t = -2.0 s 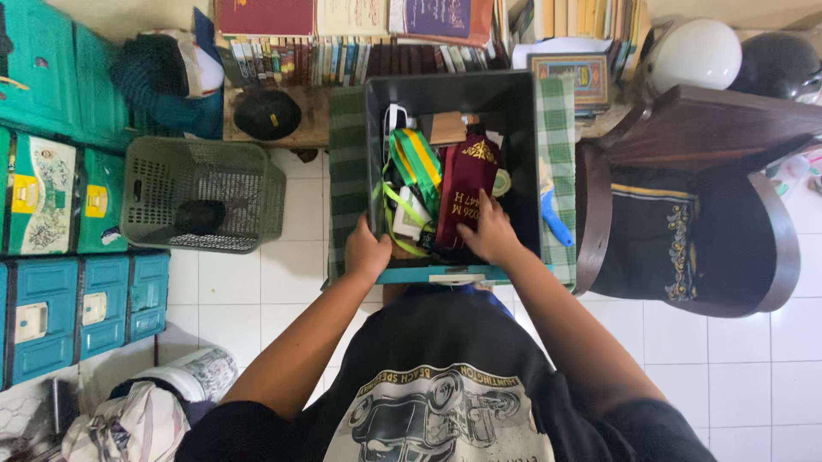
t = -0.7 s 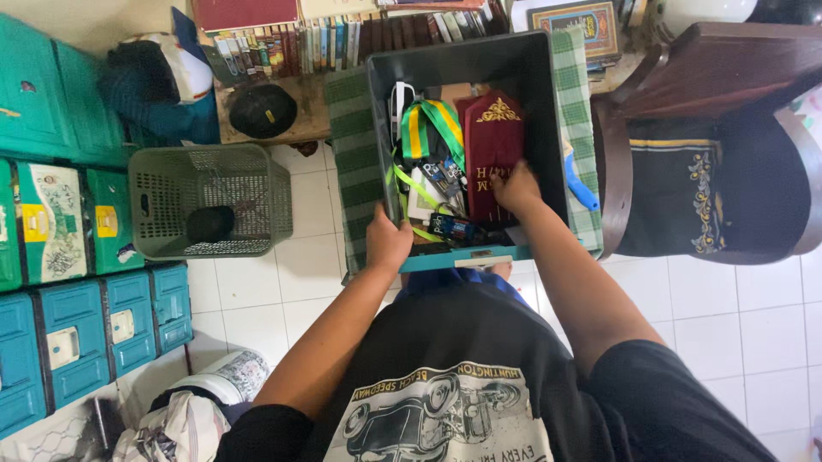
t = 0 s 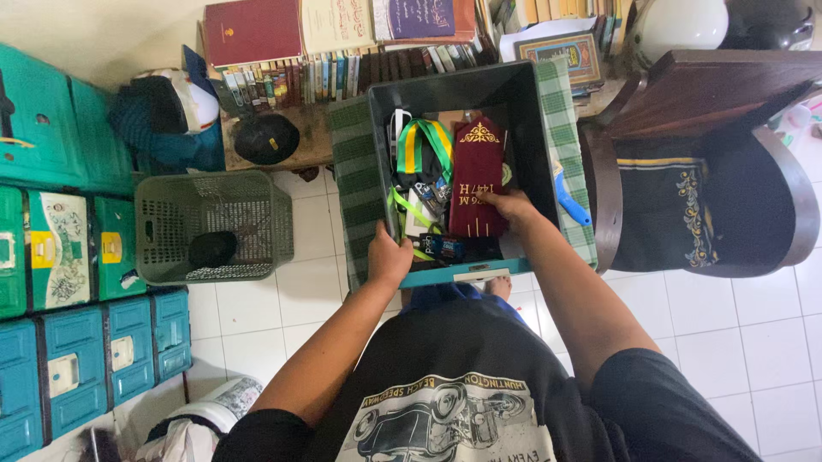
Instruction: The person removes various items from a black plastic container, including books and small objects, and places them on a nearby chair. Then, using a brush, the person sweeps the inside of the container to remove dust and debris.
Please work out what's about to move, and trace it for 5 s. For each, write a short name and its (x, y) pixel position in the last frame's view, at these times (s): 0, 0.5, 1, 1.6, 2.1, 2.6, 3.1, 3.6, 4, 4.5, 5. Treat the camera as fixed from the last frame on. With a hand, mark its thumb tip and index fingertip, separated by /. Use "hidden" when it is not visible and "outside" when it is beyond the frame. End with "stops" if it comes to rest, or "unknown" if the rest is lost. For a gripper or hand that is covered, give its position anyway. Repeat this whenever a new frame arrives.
maroon sash bundled with papers and green ribbon: (460, 180) (460, 179) (459, 181) (458, 180) (475, 173) (515, 168) (671, 185) outside (779, 191) (707, 191) (681, 178)
left hand: (404, 237)/(389, 224) (406, 237)/(390, 222) (406, 240)/(394, 224) (405, 239)/(392, 225) (402, 223)/(374, 198) (405, 222)/(400, 206) (422, 233)/(410, 206) (574, 243)/(586, 209) (625, 199)/(633, 190) (637, 179)/(629, 171) (629, 185)/(623, 183)
right hand: (479, 197)/(494, 192) (480, 196)/(485, 194) (473, 200)/(485, 195) (477, 206)/(477, 197) (496, 204)/(493, 196) (532, 208)/(528, 192) (687, 226)/(690, 197) outside (740, 230)/(740, 224) (678, 212)/(680, 209) (623, 224)/(638, 223)

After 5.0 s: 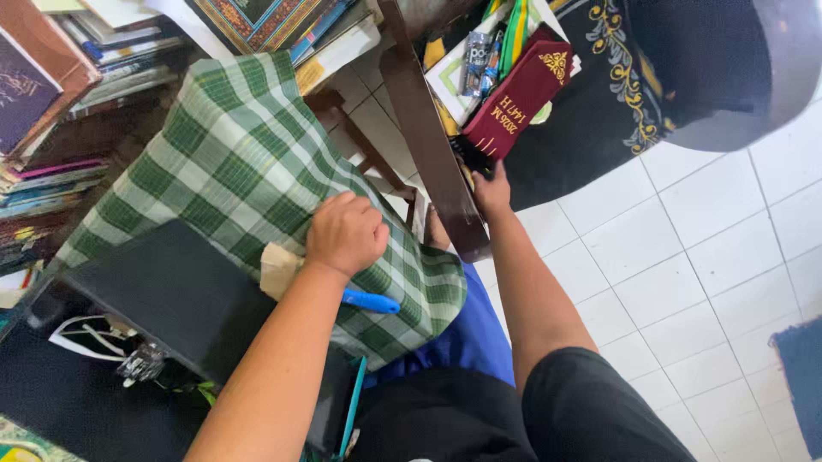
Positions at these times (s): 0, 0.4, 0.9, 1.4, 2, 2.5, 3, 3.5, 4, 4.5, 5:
maroon sash bundled with papers and green ribbon: (505, 87) (465, 110) stops
orange book piled with lanyard, sunglasses and packets: (139, 362) (139, 362) (139, 362) (139, 362) (139, 362) (153, 352) (165, 323) (187, 314) (177, 326) (179, 320) (160, 327)
left hand: (380, 225)/(369, 229) (391, 222)/(368, 216) (106, 447)/(51, 450) (206, 385)/(135, 377) (245, 397)/(225, 363) (208, 427)/(178, 394) (240, 411)/(241, 376) (248, 409)/(249, 390) (207, 410)/(179, 390) (216, 399)/(166, 382) (192, 421)/(142, 409)
right hand: (472, 171)/(493, 156) (505, 261)/(506, 256) outside (285, 344)/(282, 295) (219, 368)/(217, 356) (245, 411)/(267, 386) outside (296, 375)/(294, 348) (253, 341)/(277, 298) (253, 329)/(268, 322) (250, 325)/(257, 319)

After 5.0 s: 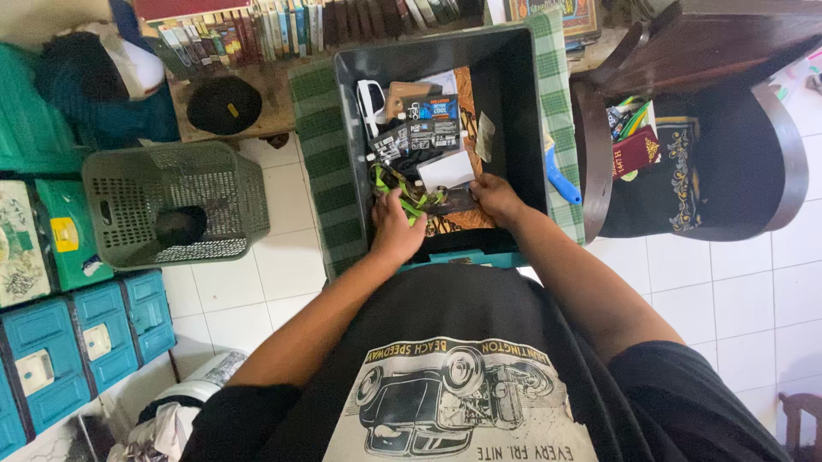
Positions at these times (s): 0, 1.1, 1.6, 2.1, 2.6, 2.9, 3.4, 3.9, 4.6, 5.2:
left hand: (422, 216)/(399, 188) (413, 213)/(398, 208) (411, 218)/(398, 214) (417, 221)/(400, 208) (411, 231)/(400, 215) (400, 227)/(392, 215) (401, 223)/(393, 205) (393, 222)/(388, 208) (394, 221)/(394, 197) (398, 250)/(395, 221)
right hand: (474, 184)/(470, 187) (462, 177)/(458, 165) (450, 186)/(463, 173) (470, 180)/(466, 162) (476, 188)/(469, 173) (476, 186)/(475, 176) (471, 175)/(471, 165) (469, 171)/(472, 163) (465, 172)/(465, 161) (467, 182)/(469, 178)

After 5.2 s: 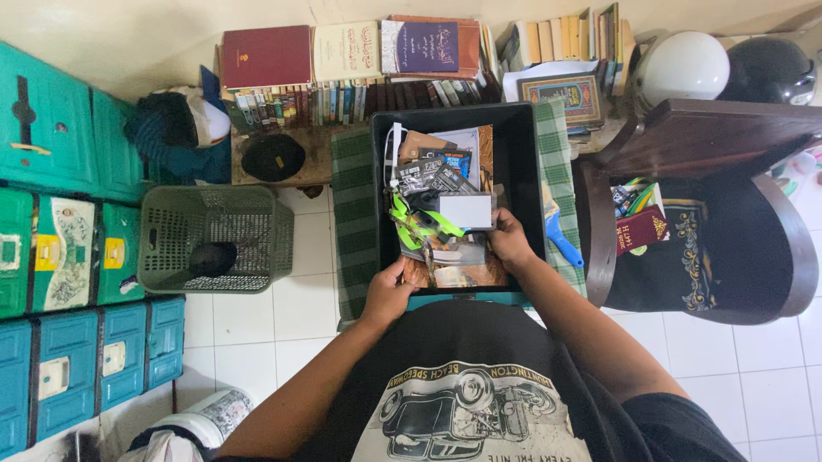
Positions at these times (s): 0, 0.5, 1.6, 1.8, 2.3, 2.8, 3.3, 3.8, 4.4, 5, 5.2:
orange book piled with lanyard, sunglasses and packets: (443, 205) (449, 198) (474, 188) (496, 193) (612, 199) (745, 221) (677, 265) (672, 243) stops
left hand: (415, 279)/(414, 252) (413, 278)/(411, 255) (413, 279)/(416, 254) (429, 277)/(431, 251) (520, 270)/(527, 249) (636, 257)/(637, 240) (636, 266)/(646, 248) (640, 264)/(643, 252) (687, 273)/(684, 270) (421, 254)/(422, 248) (452, 282)/(456, 278)
right hand: (482, 223)/(484, 220) (484, 221)/(490, 217) (510, 224)/(512, 208) (532, 228)/(535, 214) (628, 245)/(634, 233) (739, 273)/(747, 264) (667, 296)/(673, 295) (640, 285)/(663, 288) (627, 346)/(632, 345) (607, 233)/(617, 216) (506, 241)/(512, 220)

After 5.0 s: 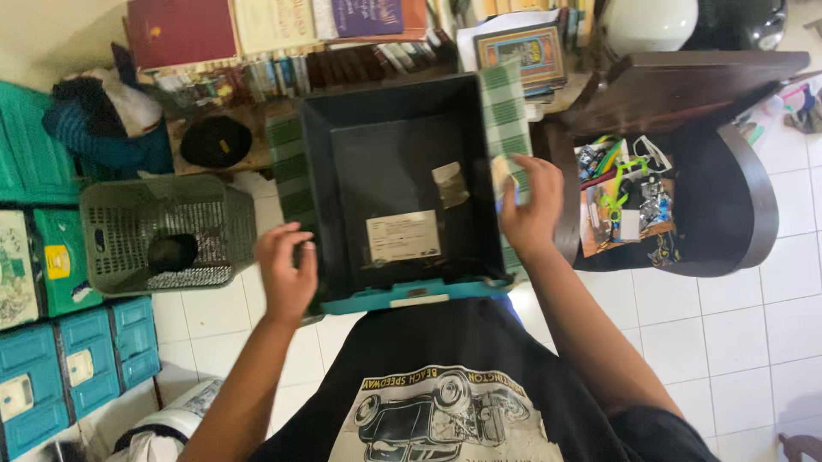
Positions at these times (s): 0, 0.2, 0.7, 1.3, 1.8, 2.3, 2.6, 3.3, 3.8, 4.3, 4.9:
crumpled paper slip with keychain: (450, 184) (450, 184) (450, 184) (447, 164) (446, 167) (452, 161) (536, 137) (588, 173) (602, 168) (616, 174) (616, 174)
left hand: (310, 243)/(309, 236) (353, 267)/(357, 262) (361, 267)/(366, 277) (360, 270)/(368, 281) (360, 264)/(369, 276) (359, 268)/(364, 275) (363, 267)/(366, 272) (511, 242)/(508, 237) (505, 241)/(496, 243) (530, 213)/(525, 213) (535, 201)/(545, 191)
right hand: (513, 186)/(518, 166) (425, 208)/(430, 184) (439, 254)/(442, 256) (450, 179)/(460, 162) (441, 193)/(463, 174) (448, 181)/(445, 174) (527, 169)/(527, 154) (589, 186)/(601, 184) (590, 172)/(617, 158) (526, 248)/(519, 241) (497, 257)/(506, 252)

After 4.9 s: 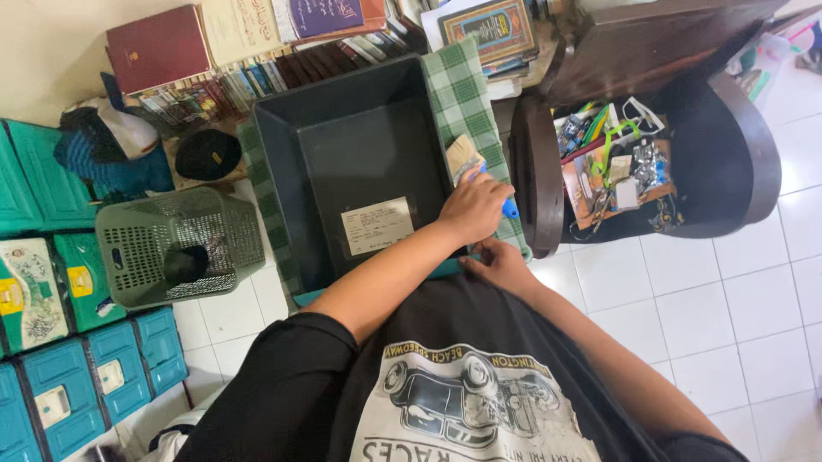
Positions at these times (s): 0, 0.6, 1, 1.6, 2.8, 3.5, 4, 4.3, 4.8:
black plastic container: (356, 173) (356, 173) (356, 173) (356, 173) (363, 165) (318, 189) (293, 205) (314, 208) (324, 214)
teal plastic drawer front panel: (372, 282) (372, 282) (372, 282) (372, 282) (317, 314) (438, 273) (484, 224) (472, 87) (458, 78)
left hand: (499, 204)/(509, 192) (486, 209)/(493, 205) (484, 208)/(486, 205) (310, 214)/(302, 207) (298, 244)/(284, 225) (251, 265)/(246, 232) (236, 273)/(196, 258) (338, 240)/(296, 198) (367, 236)/(303, 204)
right hand: (465, 263)/(476, 258) (461, 264)/(477, 259) (459, 266)/(482, 271) (443, 264)/(462, 243) (328, 328)/(334, 313) (396, 315)/(403, 305) (506, 230)/(506, 231) (448, 147)/(443, 141) (445, 170)/(444, 161)

